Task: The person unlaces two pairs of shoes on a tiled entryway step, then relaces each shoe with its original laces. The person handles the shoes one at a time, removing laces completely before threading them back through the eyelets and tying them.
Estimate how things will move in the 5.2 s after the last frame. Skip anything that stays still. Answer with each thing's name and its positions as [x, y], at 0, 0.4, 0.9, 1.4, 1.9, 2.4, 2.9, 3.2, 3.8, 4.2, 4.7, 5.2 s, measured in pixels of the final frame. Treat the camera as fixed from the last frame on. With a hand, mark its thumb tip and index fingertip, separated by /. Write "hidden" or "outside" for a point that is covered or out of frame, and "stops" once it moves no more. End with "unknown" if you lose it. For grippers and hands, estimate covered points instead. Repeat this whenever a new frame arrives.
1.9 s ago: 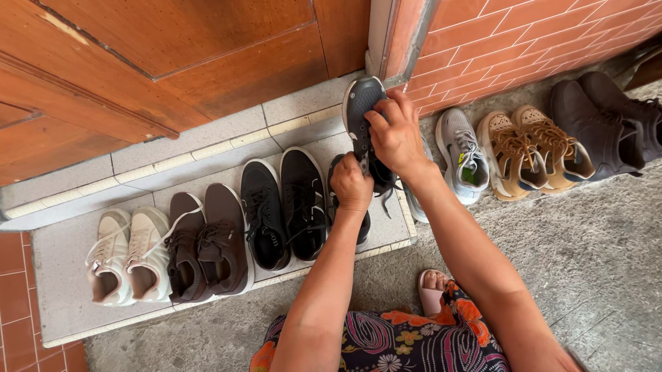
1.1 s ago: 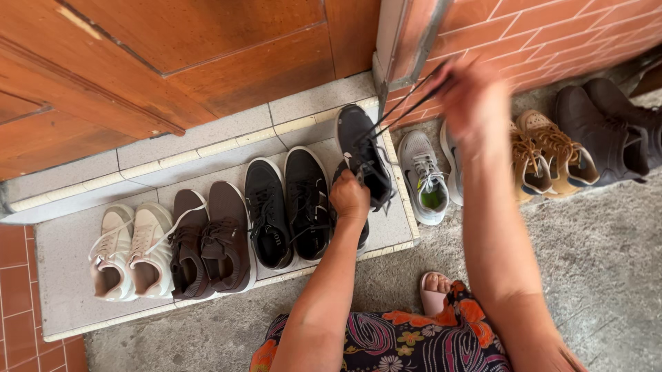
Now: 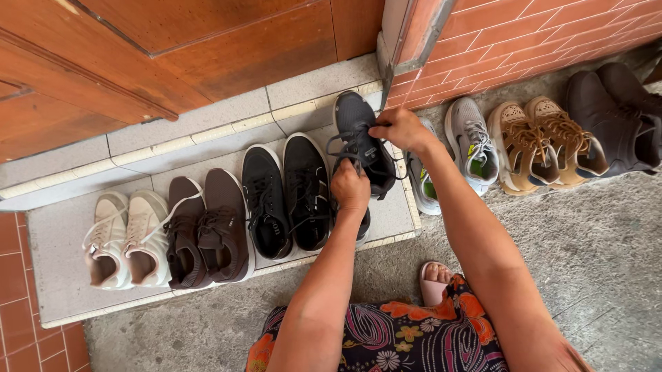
dark gray running shoe: [363, 143] [358, 139] [365, 149] [380, 154] [380, 168] [386, 175] stops
dark gray running shoe: [343, 198] [343, 198] [343, 198] [343, 198] [343, 198] [343, 198] [343, 198] [343, 198] [343, 198] [343, 198] [342, 195] [332, 143]
black shoelace: [354, 142] [345, 143] [380, 121] [397, 128] [377, 149] [394, 144] [379, 97] [376, 137] [393, 177] [387, 185] [388, 214] [388, 214]
black shoelace: hidden hidden hidden hidden hidden hidden hidden hidden [354, 187] [354, 187] [357, 162] [361, 131]
left hand: [360, 168]/[351, 163] [363, 164]/[356, 165] [361, 173]/[354, 170] [373, 171]/[366, 172] [378, 182]/[375, 182] [370, 180]/[368, 179] [404, 115]/[407, 127] [379, 88]/[389, 104] [375, 118]/[363, 119] [347, 165]/[343, 163] [339, 178]/[336, 179] [348, 139]/[335, 132]
right hand: [373, 132]/[377, 125] [349, 163]/[360, 147] [404, 97]/[394, 88] [399, 100]/[392, 99] [383, 133]/[378, 119] [387, 132]/[388, 121] [395, 57]/[377, 46] [399, 169]/[382, 161] [395, 221]/[390, 227] [394, 220]/[406, 216] [361, 187]/[363, 177] [375, 150]/[379, 137]

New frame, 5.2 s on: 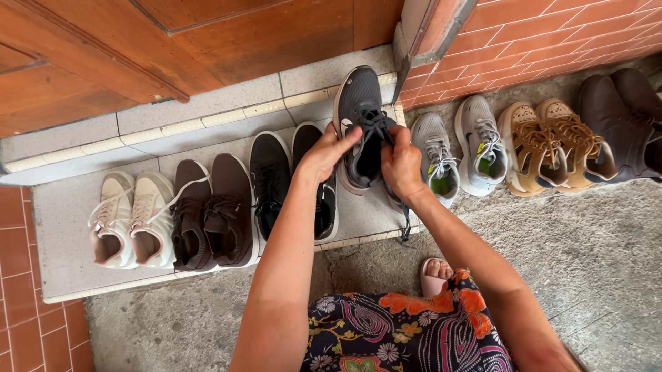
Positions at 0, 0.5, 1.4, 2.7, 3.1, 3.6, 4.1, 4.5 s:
dark gray running shoe: [361, 129] [357, 131] [372, 100] [378, 112] [389, 120] [384, 121] [384, 106] [380, 117]
black shoelace: [373, 123] [364, 128] [377, 116] [419, 137] [422, 120] [416, 130] [375, 114] [375, 123]
left hand: [360, 130]/[346, 123] [353, 161]/[330, 138] [354, 143]/[335, 117] [359, 154]/[341, 129] [360, 156]/[350, 145] [355, 146]/[346, 142] [361, 140]/[346, 140] [362, 150]/[347, 147]
right hand: [387, 142]/[391, 129] [371, 139]/[376, 134] [390, 111]/[395, 125] [487, 99]/[483, 89] [486, 86]/[473, 115] [480, 88]/[454, 125] [396, 144]/[402, 132] [400, 153]/[405, 147]

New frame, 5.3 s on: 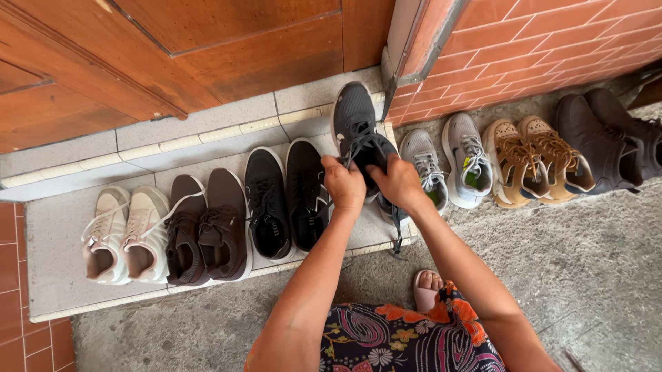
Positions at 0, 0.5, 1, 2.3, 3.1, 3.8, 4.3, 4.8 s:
dark gray running shoe: [359, 136] [368, 132] [368, 138] [375, 127] [362, 131] [361, 139] [369, 138] [356, 127]
black shoelace: [360, 138] [370, 135] [372, 138] [377, 131] [374, 127] [371, 139] [379, 138] [362, 129]
left hand: [353, 162]/[337, 162] [365, 150]/[354, 144] [364, 144]/[358, 139] [375, 151]/[369, 162] [341, 127]/[357, 134] [353, 146]/[356, 138] [371, 172]/[340, 120] [366, 164]/[329, 120]
right hand: [376, 169]/[391, 167] [389, 165]/[394, 163] [390, 168]/[395, 166] [402, 158]/[406, 158] [391, 161]/[391, 158] [371, 171]/[373, 160] [377, 166]/[378, 160] [392, 132]/[390, 124]

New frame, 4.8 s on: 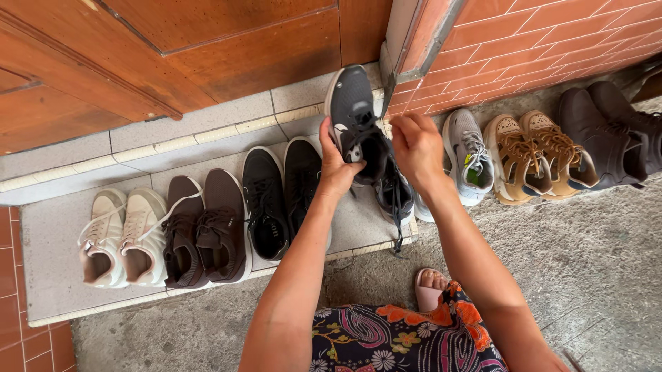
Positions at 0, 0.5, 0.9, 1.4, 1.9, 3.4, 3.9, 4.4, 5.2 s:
dark gray running shoe: [356, 124] [359, 128] [362, 131] [365, 141] [366, 139] [339, 141] [348, 143] [349, 141] [353, 144]
black shoelace: [362, 126] [366, 128] [367, 140] [376, 131] [372, 133] [340, 137] [349, 140] [350, 137] [363, 132]
left hand: [367, 161]/[329, 117] [366, 167]/[331, 120] [364, 172]/[336, 124] [351, 167]/[336, 138] [355, 159]/[343, 153] [340, 166]/[328, 150] [339, 166]/[333, 149] [340, 163]/[333, 148] [345, 163]/[330, 142]
right hand: [392, 128]/[390, 120] [375, 143]/[371, 134] [376, 125]/[374, 119] [388, 118]/[390, 116] [371, 151]/[374, 147] [358, 157]/[355, 147] [389, 168]/[382, 174] [361, 143]/[363, 138] [404, 142]/[405, 103]

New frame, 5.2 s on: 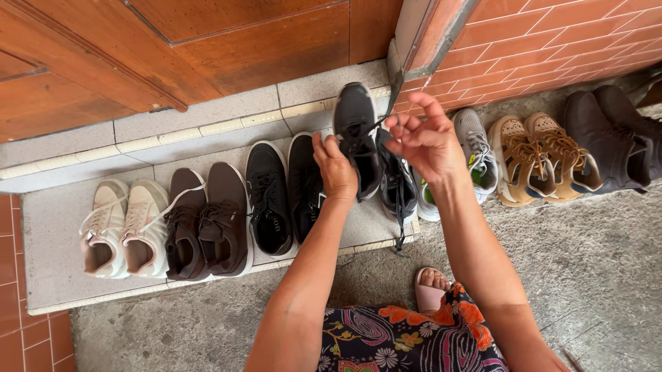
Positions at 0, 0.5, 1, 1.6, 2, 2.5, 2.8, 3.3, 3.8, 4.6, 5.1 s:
dark gray running shoe: [357, 141] [359, 148] [357, 148] [353, 150] [351, 153] [354, 145] [352, 138] [349, 141] [356, 137] [351, 128] [365, 133]
black shoelace: [368, 128] [388, 146] [383, 129] [370, 136] [350, 141] [348, 145] [361, 133] [353, 144] [380, 138] [355, 128] [366, 128]
left hand: [348, 159]/[333, 138] [349, 165]/[336, 145] [350, 166]/[340, 146] [341, 160]/[335, 143] [341, 161]/[333, 144] [344, 156]/[334, 140] [338, 151]/[331, 138] [342, 153]/[332, 140] [348, 157]/[337, 139] [347, 148]/[338, 131] [354, 150]/[344, 148]
right hand: [409, 139]/[411, 100] [429, 136]/[426, 130] [416, 115]/[409, 121] [406, 130]/[409, 109] [450, 134]/[439, 125] [361, 148]/[354, 136] [375, 134]/[375, 130] [370, 158]/[369, 164] [413, 134]/[404, 134] [363, 141]/[365, 138] [357, 144]/[361, 143]

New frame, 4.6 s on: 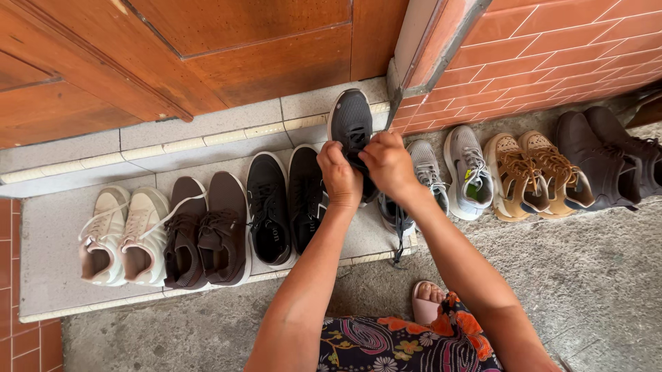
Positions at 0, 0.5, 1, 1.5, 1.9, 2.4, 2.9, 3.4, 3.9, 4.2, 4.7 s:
dark gray running shoe: [353, 143] [366, 148] [355, 144] [359, 145] [362, 142] [349, 145] [358, 145] [363, 134] [352, 152] [334, 158] [349, 141]
black shoelace: [357, 143] [368, 142] [370, 164] [368, 168] [356, 152] [355, 144] [369, 147] [361, 134] [373, 151] [424, 144] [350, 146]
left hand: [348, 162]/[340, 145] [354, 164]/[345, 161] [346, 162]/[337, 156] [346, 167]/[340, 159] [352, 160]/[344, 156] [343, 160]/[333, 158] [349, 161]/[338, 155] [357, 163]/[350, 160] [336, 164]/[332, 161] [327, 167]/[320, 164] [343, 164]/[334, 157]
right hand: [365, 155]/[366, 153] [359, 158]/[362, 157] [390, 144]/[385, 156] [384, 143]/[380, 146] [365, 155]/[362, 146] [371, 157]/[374, 148] [401, 147]/[395, 146] [350, 169]/[350, 161] [406, 164]/[406, 162] [520, 142]/[525, 146] [364, 172]/[362, 163]

